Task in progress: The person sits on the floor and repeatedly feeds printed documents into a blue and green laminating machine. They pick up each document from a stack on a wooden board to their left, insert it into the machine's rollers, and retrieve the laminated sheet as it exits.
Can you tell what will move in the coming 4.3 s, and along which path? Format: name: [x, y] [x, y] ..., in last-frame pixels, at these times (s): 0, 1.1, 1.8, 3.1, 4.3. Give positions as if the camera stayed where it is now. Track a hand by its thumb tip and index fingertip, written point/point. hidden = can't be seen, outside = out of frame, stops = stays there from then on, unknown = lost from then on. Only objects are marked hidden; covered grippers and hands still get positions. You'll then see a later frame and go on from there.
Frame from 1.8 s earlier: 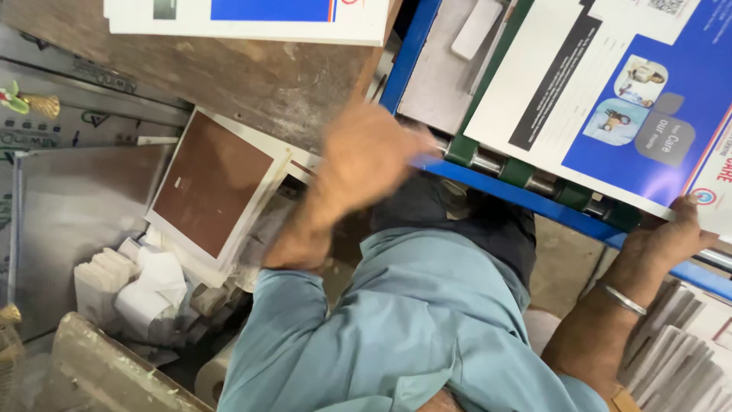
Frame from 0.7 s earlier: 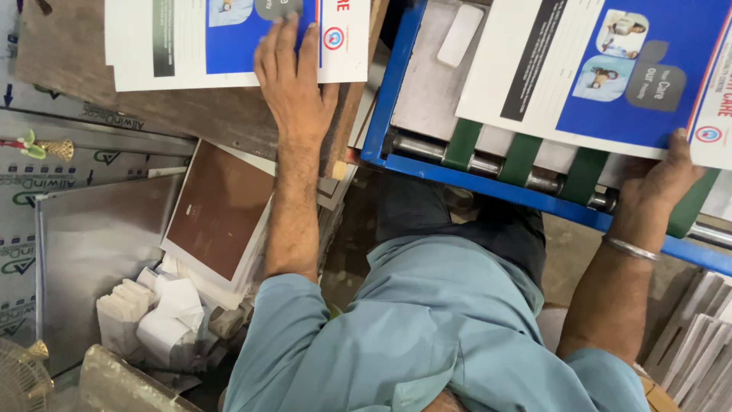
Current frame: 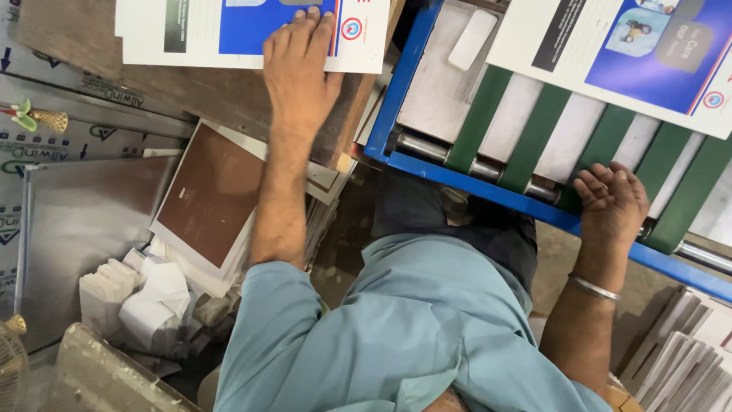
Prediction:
printed health care sheet: [252, 25] [607, 71] [614, 104] [665, 47] [665, 47]
printed health care sheet: hidden [246, 19] [251, 10] [251, 7] [298, 56]
left hand: [339, 52]/[326, 12] [360, 50]/outside [356, 51]/[339, 9] [355, 53]/[326, 10] [417, 54]/[407, 19]
right hand: [625, 173]/[616, 165] [696, 150]/[705, 135] [659, 216]/[677, 209] [655, 169]/[638, 163] [401, 169]/[380, 152]

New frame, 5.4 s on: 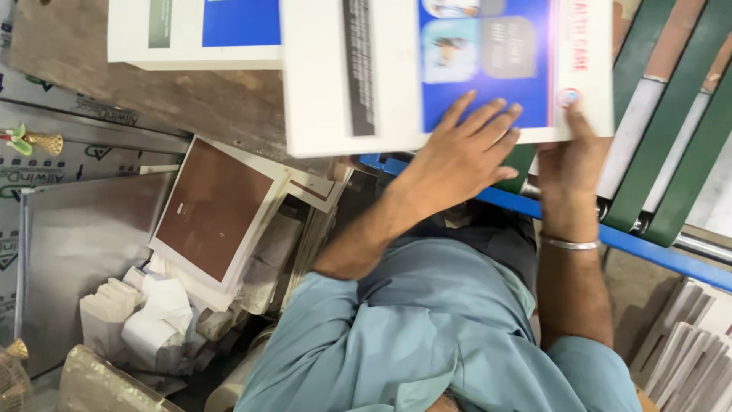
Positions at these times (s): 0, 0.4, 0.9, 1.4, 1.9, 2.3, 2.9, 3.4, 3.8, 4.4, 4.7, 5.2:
printed health care sheet: [446, 57] [650, 42] [657, 9] [646, 1] [646, 1] [646, 1] hidden hidden hidden hidden hidden hidden
printed health care sheet: [200, 27] [200, 27] outside [255, 3] [289, 26] [446, 32] [617, 49] [608, 65] [623, 59] [623, 24] [644, 7] [644, 7]
printed health care sheet: hidden hidden hidden hidden [134, 23] [134, 23] [234, 23] [230, 18] [238, 18] [235, 22] [237, 24] [210, 33]
left hand: [505, 170]/[510, 123] [354, 56]/[333, 1] [341, 55]/[331, 17] [331, 64]/[314, 21] [353, 65]/[350, 32] [434, 119]/[424, 52] [335, 49]/[324, 14] [341, 49]/[316, 11] [353, 57]/[314, 16] [340, 48]/[313, 20] [342, 50]/[315, 21] [312, 37]/[303, 4]
right hand: [581, 104]/[585, 76] [710, 146]/[725, 134] [713, 109]/[719, 92] [656, 132]/[645, 128] [560, 111]/[546, 95] [575, 94]/[589, 64] [719, 140]/[712, 125] [667, 190]/[688, 177] [670, 182]/[693, 174] [688, 126]/[675, 114] [658, 152]/[649, 147] [564, 123]/[555, 107]

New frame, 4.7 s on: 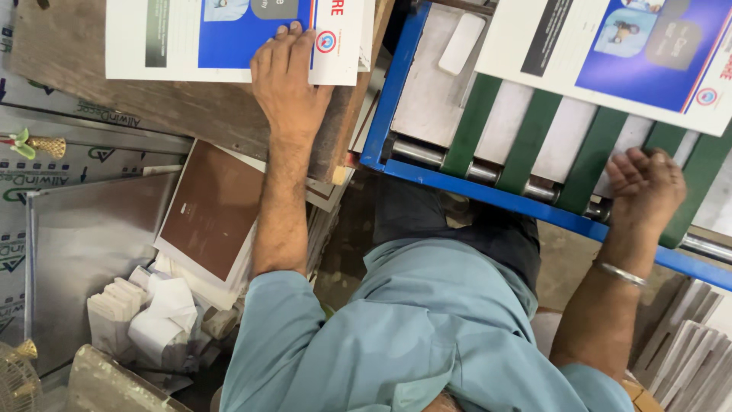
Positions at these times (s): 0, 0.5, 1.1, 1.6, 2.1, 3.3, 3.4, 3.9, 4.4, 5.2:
printed health care sheet: [231, 37] [203, 47] [497, 86] [599, 70] [584, 100] [601, 54] [601, 54] [601, 54] hidden hidden
printed health care sheet: hidden [330, 32] [330, 32] [232, 44] [230, 33] [226, 49] [220, 50] [381, 83] [599, 61] [605, 104]
printed health care sheet: hidden hidden hidden hidden hidden hidden hidden [171, 45] [171, 45] [239, 21]
left hand: [337, 57]/[309, 30] [306, 47]/[296, 15] [377, 93]/[347, 32] [324, 55]/[311, 32] [320, 49]/[309, 28] [323, 63]/[304, 32] [315, 61]/[300, 30] [478, 155]/[484, 104] [343, 58]/[319, 10] [333, 39]/[314, 17]
right hand: [663, 153]/[654, 149] [564, 128]/[555, 111] [637, 128]/[651, 100] [715, 161]/[718, 142] [662, 212]/[680, 196] [638, 159]/[631, 151] [622, 153]/[616, 143] [512, 119]/[512, 89] [692, 138]/[714, 117] [640, 218]/[663, 203]

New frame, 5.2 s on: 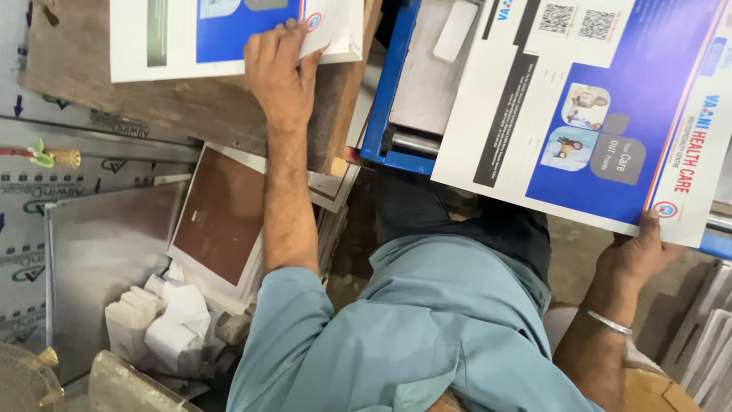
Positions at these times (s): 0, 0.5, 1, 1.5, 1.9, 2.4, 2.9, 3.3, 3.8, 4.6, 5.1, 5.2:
printed health care sheet: [589, 97] [620, 81] [666, 82] [666, 82] [666, 82] [666, 82] hidden hidden hidden hidden hidden hidden
printed health care sheet: [229, 32] [225, 24] [221, 14] [218, 10] [196, 20] [372, 108] [620, 96] [602, 80] [597, 90] [645, 54] stops
printed health care sheet: hidden hidden hidden hidden hidden [110, 155] [110, 155] [162, 79] [204, 32] [211, 41] [196, 51] [157, 55]
left hand: [322, 45]/[303, 24] [336, 54]/[303, 26] [320, 47]/[291, 22] [319, 50]/[291, 22] [298, 41]/[284, 11] [473, 153]/[483, 112] [325, 46]/[319, 11] [326, 63]/[313, 31] [320, 58]/[293, 26] [328, 60]/[299, 31] [283, 62]/[273, 33] [250, 37]/[244, 19]
right hand: [646, 212]/[670, 196] [671, 160]/[694, 151] [639, 175]/[637, 165] [633, 179]/[633, 168] [614, 171]/[609, 161] [509, 133]/[505, 100] [724, 135]/outside [685, 175]/[711, 162] [663, 194]/[685, 182] [679, 144]/[668, 134] [625, 162]/[613, 154] [603, 150]/[592, 138]

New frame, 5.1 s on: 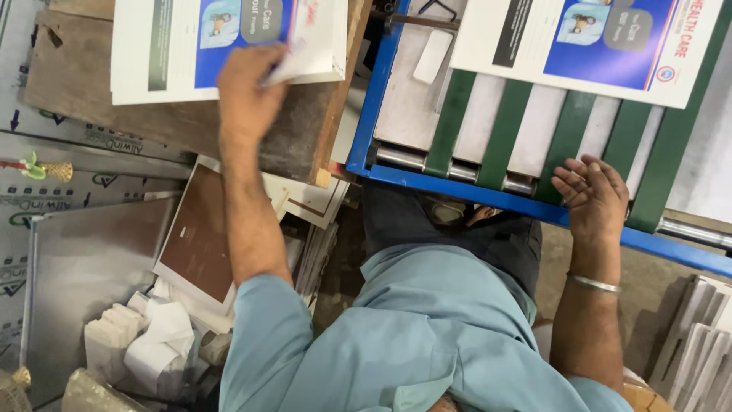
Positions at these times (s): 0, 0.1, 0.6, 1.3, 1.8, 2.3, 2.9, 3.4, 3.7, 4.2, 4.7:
printed health care sheet: [212, 46] [177, 48] [360, 78] [594, 59] [562, 92] [570, 74] [573, 53] [575, 36] [575, 36] [575, 36] hidden
printed health care sheet: hidden [288, 33] [288, 33] [288, 33] [225, 45] [223, 54] [221, 62] [206, 65] [294, 78] [503, 70] [578, 69]
printed health care sheet: hidden hidden hidden hidden hidden hidden hidden hidden [140, 68] [140, 68] [223, 57]
left hand: [283, 69]/[274, 43] [254, 45]/[249, 29] [448, 173]/[445, 123] [311, 56]/[305, 44] [316, 73]/[298, 44] [319, 72]/[303, 48] [323, 71]/[301, 54] [293, 72]/[282, 47] [379, 105]/[378, 65] [365, 90]/[341, 41] [326, 76]/[310, 44]
right hand: [596, 162]/[586, 156] [575, 150]/[565, 140] [494, 124]/[484, 110] [702, 148]/[726, 132] [646, 210]/[654, 197] [671, 170]/[681, 161] [666, 141]/[659, 131] [612, 149]/[605, 142] [496, 144]/[485, 127] [603, 119]/[624, 89] [665, 155]/[676, 140]

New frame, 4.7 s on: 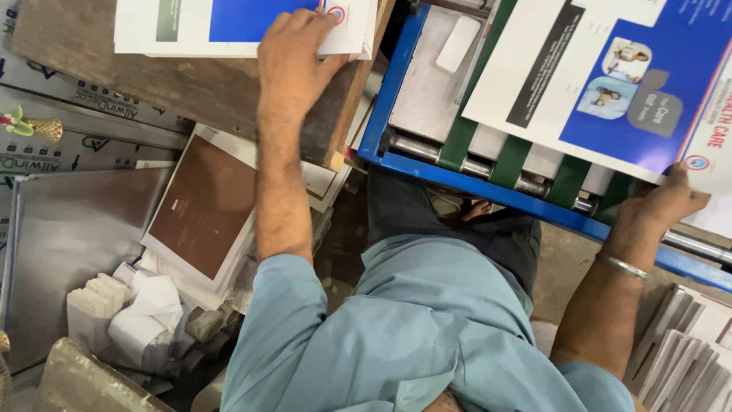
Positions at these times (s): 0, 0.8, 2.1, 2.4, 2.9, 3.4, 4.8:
printed health care sheet: [612, 69] [590, 87] [626, 49] [626, 49] hidden hidden hidden
printed health care sheet: [240, 23] [233, 22] [324, 54] [435, 65] [606, 73] [596, 92] [599, 72]
printed health care sheet: hidden hidden [166, 41] [166, 41] [229, 33] [241, 27] [262, 4]
left hand: [347, 54]/[334, 17] [339, 38]/[315, 7] [403, 79]/[406, 43] [470, 157]/[474, 101] [335, 38]/[334, 8] [335, 51]/[321, 10] [346, 42]/[306, 11]
right hand: [680, 164]/[693, 150] [644, 191]/[657, 179] [539, 145]/[529, 126] [541, 113]/[554, 90] [693, 174]/[702, 160] [668, 189]/[683, 182] [620, 184]/[612, 176]

